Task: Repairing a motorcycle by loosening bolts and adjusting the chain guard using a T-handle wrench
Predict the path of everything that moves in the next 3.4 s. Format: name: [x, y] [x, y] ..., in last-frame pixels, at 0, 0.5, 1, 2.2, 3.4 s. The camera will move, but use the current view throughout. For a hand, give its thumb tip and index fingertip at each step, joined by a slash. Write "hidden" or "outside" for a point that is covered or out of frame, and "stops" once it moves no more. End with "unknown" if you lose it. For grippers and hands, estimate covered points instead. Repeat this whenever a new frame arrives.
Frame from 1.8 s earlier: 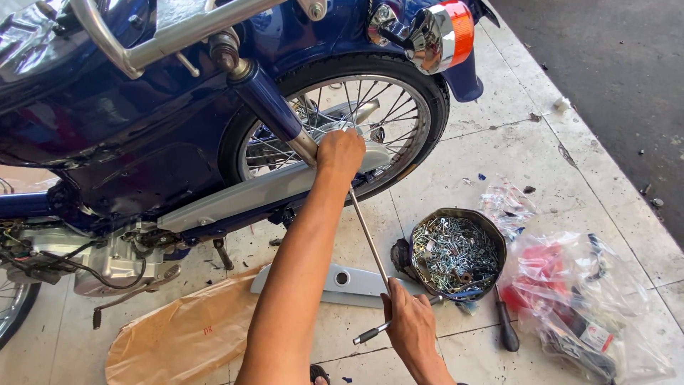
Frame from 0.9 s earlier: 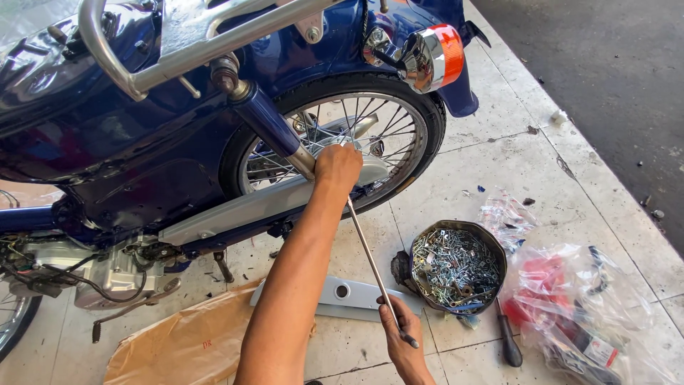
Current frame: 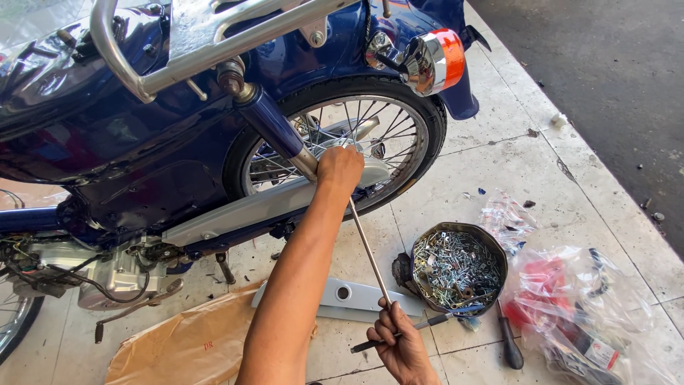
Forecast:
left hand: [350, 164]/[347, 160] [351, 165]/[349, 165] [349, 166]/[346, 171] [346, 165]/[344, 167] [359, 230]/[365, 225]
right hand: [398, 303]/[381, 302] [411, 303]/[394, 334] [384, 313]/[379, 323] [396, 295]/[392, 304] [375, 333]/[391, 314]

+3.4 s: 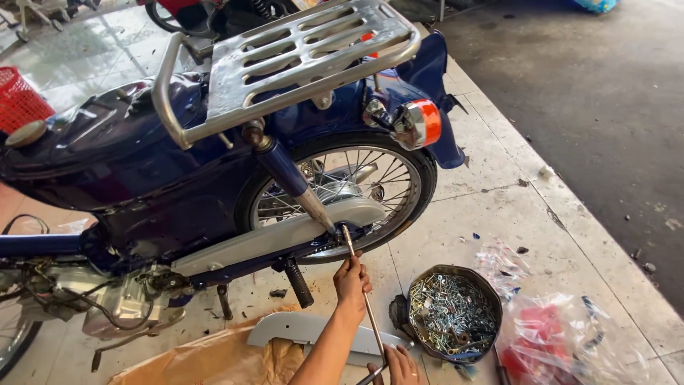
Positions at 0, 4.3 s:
left hand: [355, 258]/[361, 253] [343, 227]/[346, 222]

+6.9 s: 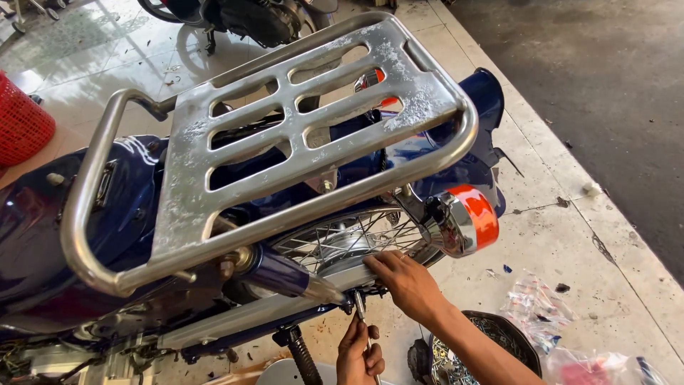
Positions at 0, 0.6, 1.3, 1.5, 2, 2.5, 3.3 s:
steel T-handle wrench: [370, 348] [364, 346] [350, 351] [350, 355] [359, 350] [379, 346] [394, 357]
left hand: [364, 328]/[364, 310] [359, 328]/[355, 309] [343, 330]/[346, 317] [344, 331]/[345, 321] [350, 325]/[349, 313] [369, 313]/[368, 305] [373, 301]/[378, 297]

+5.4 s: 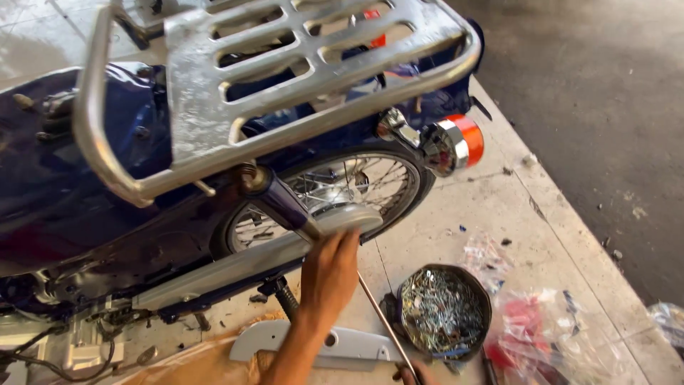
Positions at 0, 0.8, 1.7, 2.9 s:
steel T-handle wrench: [386, 323] [366, 297] [370, 300] [365, 297]
left hand: [351, 245]/[358, 226] [339, 218]/[339, 211] [339, 217]/[342, 209] [379, 204]/[374, 181]
right hand: [405, 369]/[400, 363] [389, 338]/[386, 338] [388, 341]/[381, 338] [390, 329]/[384, 354]

